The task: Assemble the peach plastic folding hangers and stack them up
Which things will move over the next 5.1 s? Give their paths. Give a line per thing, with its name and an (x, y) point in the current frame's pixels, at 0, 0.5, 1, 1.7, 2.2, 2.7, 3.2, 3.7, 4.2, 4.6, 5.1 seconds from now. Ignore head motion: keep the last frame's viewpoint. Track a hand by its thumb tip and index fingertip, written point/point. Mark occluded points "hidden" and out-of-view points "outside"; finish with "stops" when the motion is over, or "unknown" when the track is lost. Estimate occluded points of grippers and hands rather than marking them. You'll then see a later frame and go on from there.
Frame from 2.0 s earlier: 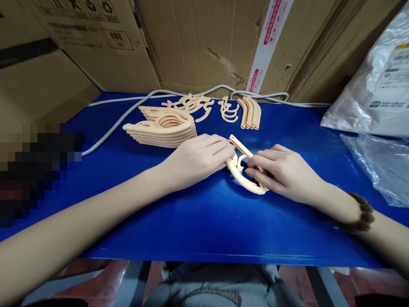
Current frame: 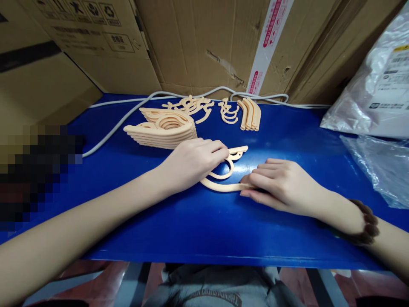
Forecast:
peach plastic folding hanger: (222, 171) (225, 176) (229, 181) (228, 180) (228, 180) (216, 173) (224, 173) (225, 167) (229, 157) stops
small peach hanger end piece: hidden hidden hidden (195, 107) (205, 86) (276, 134) (269, 148) (262, 154) (262, 157) (265, 160) (263, 160)
left hand: (223, 158)/(222, 158) (223, 162)/(226, 162) (226, 164)/(229, 165) (227, 165)/(227, 165) (226, 166)/(228, 165) (213, 153)/(214, 156) (239, 212)/(231, 187) (239, 191)/(234, 186) (240, 173)/(235, 170) (241, 173)/(236, 169) (240, 172)/(243, 168)
right hand: (244, 193)/(245, 190) (226, 128)/(219, 125) (165, 112)/(161, 110) (197, 106)/(192, 105) (204, 81)/(200, 78) (262, 124)/(267, 120) (270, 149)/(257, 147) (261, 158)/(247, 156) (261, 160)/(253, 163) (259, 165)/(257, 172) (253, 166)/(255, 175)

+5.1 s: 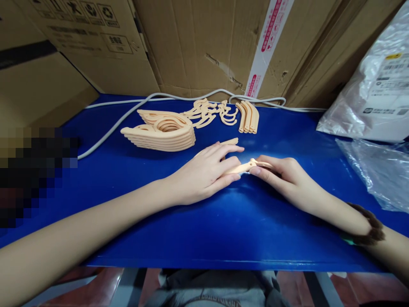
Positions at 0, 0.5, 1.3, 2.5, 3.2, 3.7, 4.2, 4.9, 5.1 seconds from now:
small peach hanger end piece: (261, 164) (262, 168) (262, 172) (257, 171) stops
right hand: (251, 170)/(254, 179) (252, 171)/(252, 179) (254, 174)/(260, 181) (253, 178)/(259, 178) (252, 175)/(257, 180) (252, 178)/(260, 179) (254, 178)/(260, 177) (251, 174)/(257, 179) (253, 176)/(260, 178)

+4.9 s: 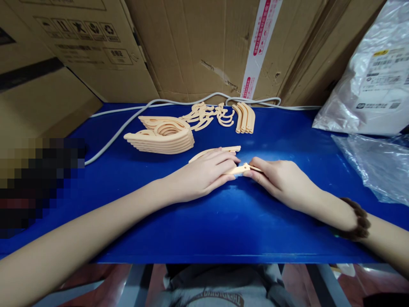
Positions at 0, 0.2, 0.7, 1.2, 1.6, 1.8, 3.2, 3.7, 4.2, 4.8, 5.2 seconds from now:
peach plastic folding hanger: (228, 165) (228, 165) (228, 166) (230, 168) (230, 168) (231, 171) (228, 172) (226, 174) (225, 175) (224, 178) (227, 173)
small peach hanger end piece: (255, 168) (254, 170) (253, 172) (257, 175) (258, 177) (259, 179) (257, 173) (237, 181) (229, 184) hidden hidden
left hand: (235, 177)/(243, 171) (235, 178)/(243, 171) (235, 179)/(243, 173) (236, 181)/(240, 178) (235, 183)/(240, 178) (235, 184)/(242, 179) (226, 169)/(235, 153) (229, 168)/(234, 155) (224, 161)/(234, 155) (221, 161)/(232, 163) (221, 162)/(234, 161)
right hand: (247, 171)/(254, 177) (249, 174)/(257, 176) (250, 173)/(261, 174) (249, 178)/(262, 178) (248, 180)/(263, 180) (248, 181)/(264, 183) (243, 197)/(243, 165) (242, 197)/(241, 190) (244, 199)/(230, 191) (245, 204)/(227, 201) (252, 182)/(232, 179)

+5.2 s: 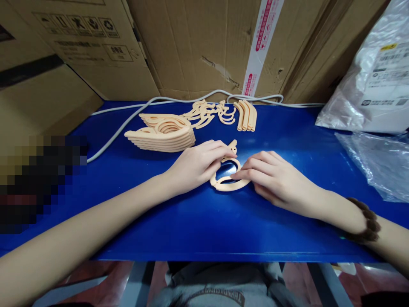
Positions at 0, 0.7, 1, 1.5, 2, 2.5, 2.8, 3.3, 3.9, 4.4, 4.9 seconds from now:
peach plastic folding hanger: (229, 171) (231, 174) (231, 176) (247, 182) (246, 181) (242, 158) (241, 160) (241, 161) (191, 104) (161, 121) (162, 123)
left hand: (222, 160)/(236, 159) (225, 159)/(235, 161) (226, 160)/(234, 162) (225, 174)/(243, 152) (239, 199)/(250, 158) (237, 178)/(240, 137) (236, 182)/(239, 139) (234, 179)/(239, 141) (192, 127)/(191, 79) (153, 131)/(157, 107) (157, 133)/(160, 109)
right hand: (254, 180)/(234, 177) (256, 177)/(234, 173) (254, 174)/(235, 162) (251, 175)/(239, 156) (259, 155)/(252, 147) (259, 151)/(267, 163) (254, 155)/(268, 166) (253, 158)/(266, 169) (253, 166)/(243, 150) (251, 170)/(241, 155) (251, 169)/(241, 154)

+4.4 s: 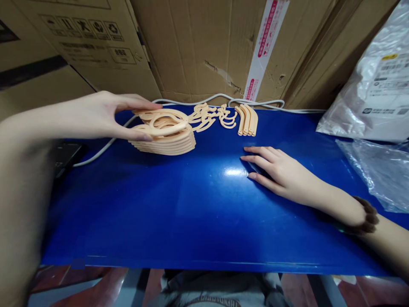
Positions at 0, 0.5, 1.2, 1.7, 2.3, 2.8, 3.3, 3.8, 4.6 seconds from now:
left hand: (152, 134)/(158, 110) (157, 137)/(160, 112) (155, 137)/(161, 114) (157, 141)/(161, 112) (151, 142)/(155, 106) (167, 140)/(164, 105) (137, 144)/(149, 106) unknown

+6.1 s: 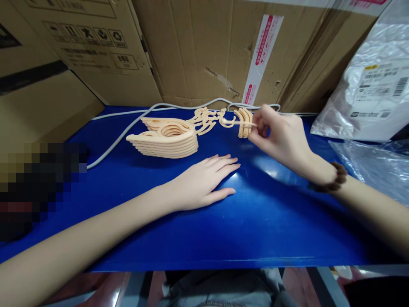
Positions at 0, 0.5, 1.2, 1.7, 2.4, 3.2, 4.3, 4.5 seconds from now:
peach plastic hanger hook: (235, 123) (251, 169) (246, 168) (281, 135) (287, 133) (285, 133) (261, 149) (253, 160)
curved peach hanger arm: (241, 124) (241, 124) (241, 124) (241, 124) (243, 121) (235, 151) (236, 174) (236, 175)
left hand: (236, 190)/(240, 167) (243, 192)/(236, 187) (237, 186)/(232, 184) (247, 162)/(249, 152) (250, 136)/(243, 132) (228, 156)/(222, 154) (232, 185)/(242, 169) (233, 185)/(241, 171)
right hand: (253, 128)/(251, 125) (252, 160)/(257, 164) (252, 157)/(254, 167) (280, 133)/(282, 149) (288, 127)/(290, 143) (285, 128)/(288, 143) (261, 145)/(265, 159) (256, 152)/(260, 168)

